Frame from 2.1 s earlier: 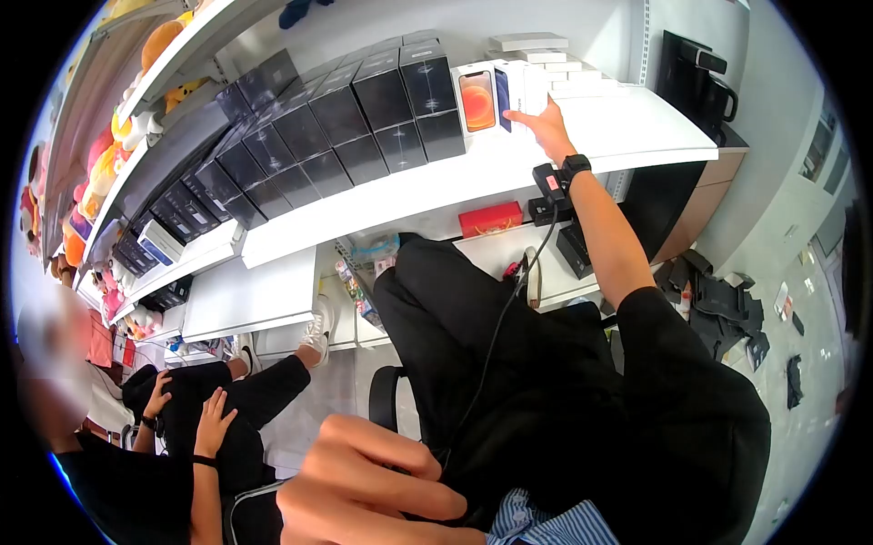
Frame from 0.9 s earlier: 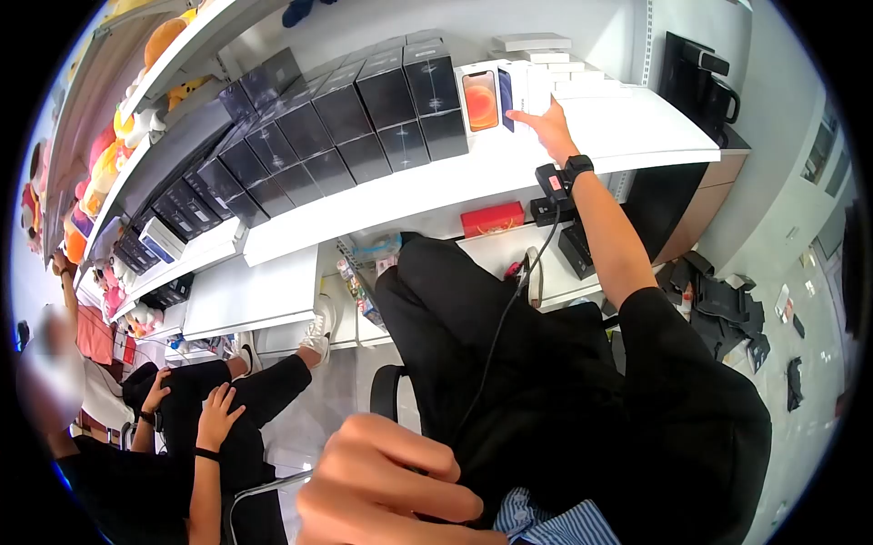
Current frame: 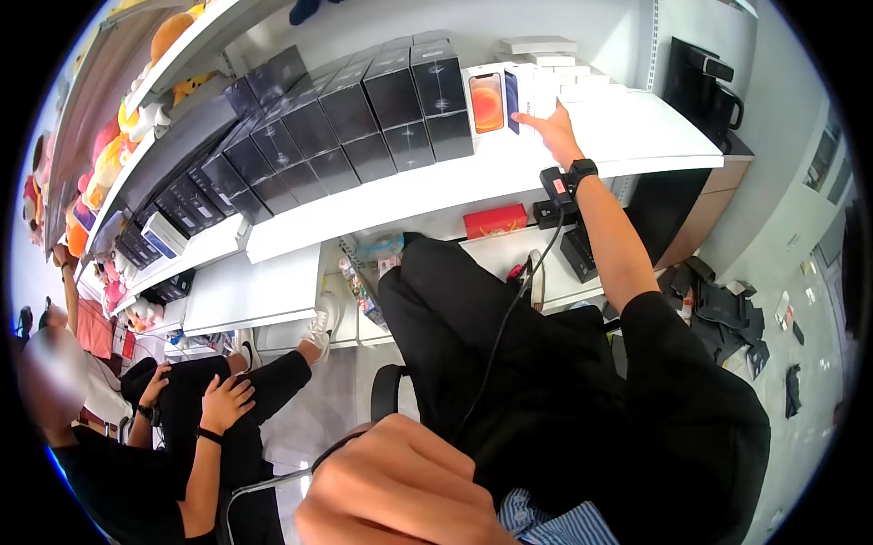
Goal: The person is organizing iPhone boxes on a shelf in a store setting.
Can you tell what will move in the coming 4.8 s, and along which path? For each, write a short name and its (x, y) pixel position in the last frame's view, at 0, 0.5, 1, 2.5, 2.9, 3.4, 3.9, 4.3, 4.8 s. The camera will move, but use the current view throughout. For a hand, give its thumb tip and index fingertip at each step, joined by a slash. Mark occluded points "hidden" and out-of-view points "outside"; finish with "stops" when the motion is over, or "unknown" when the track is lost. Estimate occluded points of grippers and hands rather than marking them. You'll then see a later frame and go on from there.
left hand: outside outside outside (466, 295)/(496, 285) (489, 332)/(485, 320) outside/(563, 543) (494, 533)/(507, 498) outside/(563, 468) outside/(520, 420)

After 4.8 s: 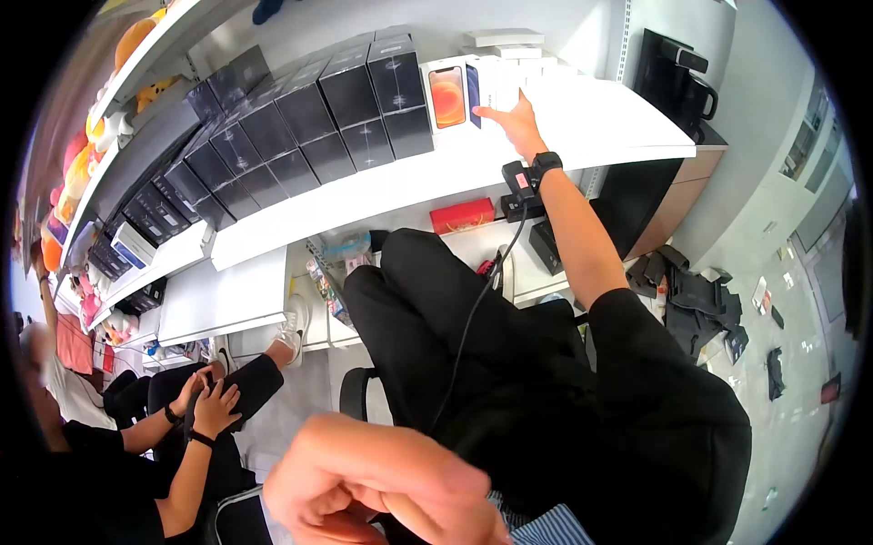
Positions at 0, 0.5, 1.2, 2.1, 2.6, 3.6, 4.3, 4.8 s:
left hand: outside/(434, 459) outside/(384, 465) (404, 332)/(284, 202) (460, 507)/(364, 464) outside outside outside/(439, 536) (466, 522)/(420, 490)

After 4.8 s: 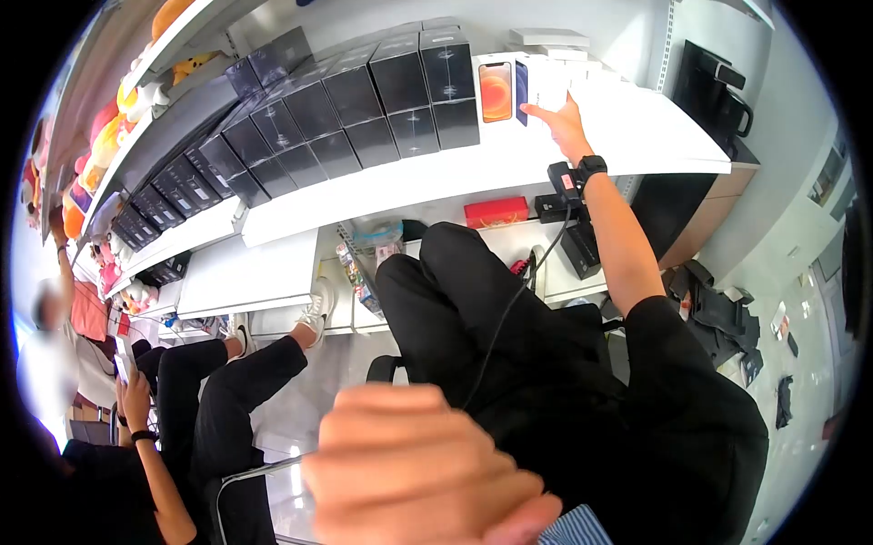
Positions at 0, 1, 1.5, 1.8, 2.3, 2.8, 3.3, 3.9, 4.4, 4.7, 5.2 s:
left hand: (535, 514)/(490, 483) (430, 336)/(458, 312) (269, 285)/(341, 358) (259, 269)/(306, 340) (250, 277)/(304, 354) (242, 283)/(294, 358) (308, 457)/(369, 462) outside/(572, 521) (568, 531)/(570, 490) (531, 528)/(529, 478) (582, 337)/(591, 300)

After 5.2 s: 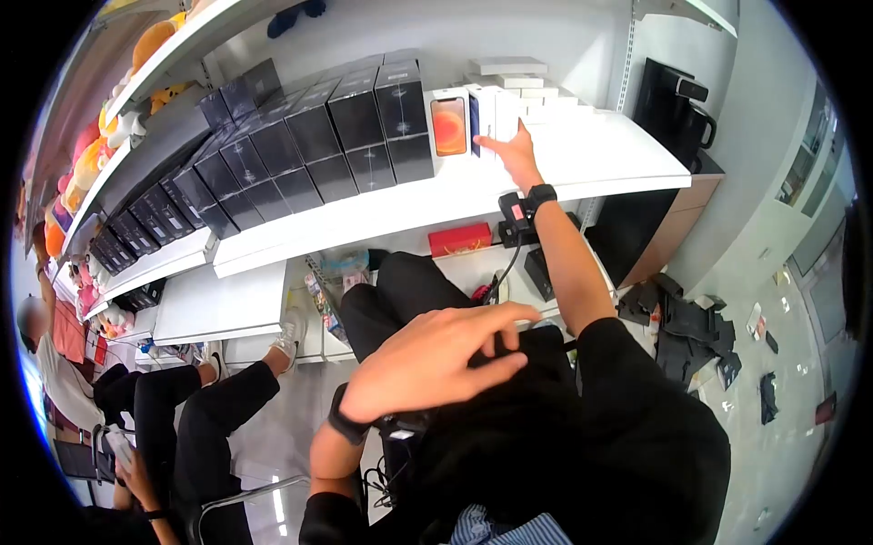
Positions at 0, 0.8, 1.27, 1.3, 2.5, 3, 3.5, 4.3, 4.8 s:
left hand: (517, 361)/(526, 327) (465, 315)/(465, 301) (469, 322)/(470, 306) (470, 323)/(470, 307) (482, 328)/(481, 314) (485, 330)/(483, 318) (484, 331)/(483, 318) (488, 335)/(486, 322) (489, 335)/(488, 323)
right hand: (478, 138)/(495, 119) (491, 134)/(497, 119) (483, 136)/(495, 120) (483, 136)/(495, 120) (491, 140)/(507, 126) (489, 148)/(502, 126) (480, 162)/(488, 128) (482, 156)/(490, 131) (483, 147)/(501, 139)

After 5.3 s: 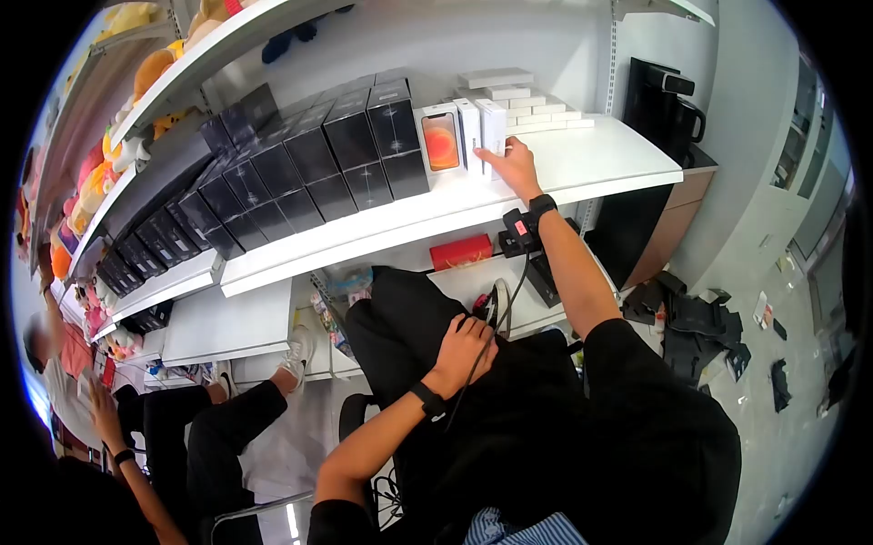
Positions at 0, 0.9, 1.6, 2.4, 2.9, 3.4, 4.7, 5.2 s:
white iPhone box: (492, 132) (488, 132) (525, 99) (427, 73) (431, 82) (443, 142) stops
right hand: (478, 151)/(496, 151) (477, 148)/(495, 151) (531, 110)/(522, 119) (442, 78)/(451, 81) (443, 89)/(454, 93) (440, 108)/(452, 87) (467, 166)/(479, 159) (471, 175)/(482, 161)

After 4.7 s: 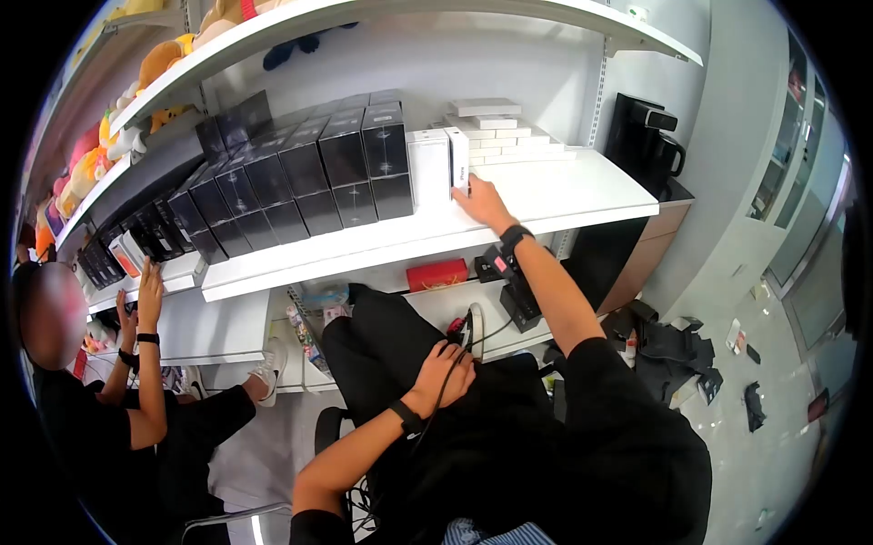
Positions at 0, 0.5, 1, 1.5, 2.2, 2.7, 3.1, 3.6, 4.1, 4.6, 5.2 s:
iPhone box with blue phone picture: (460, 161) (459, 168) (458, 167) (458, 167) (458, 167) hidden hidden hidden (463, 183) (456, 162) (456, 163)
iPhone box with orange phone picture: hidden hidden (468, 176) (494, 181) (514, 150) (441, 169) (444, 185) (444, 180) (430, 175) stops
right hand: (450, 192)/(463, 186) (453, 201)/(465, 188) (479, 182)/(473, 159) (511, 196)/(522, 177) (518, 150)/(525, 102) (459, 164)/(429, 127) (433, 181)/(439, 144) (442, 167)/(455, 154) (444, 163)/(437, 126) (442, 190)/(456, 172) (443, 193)/(464, 164)

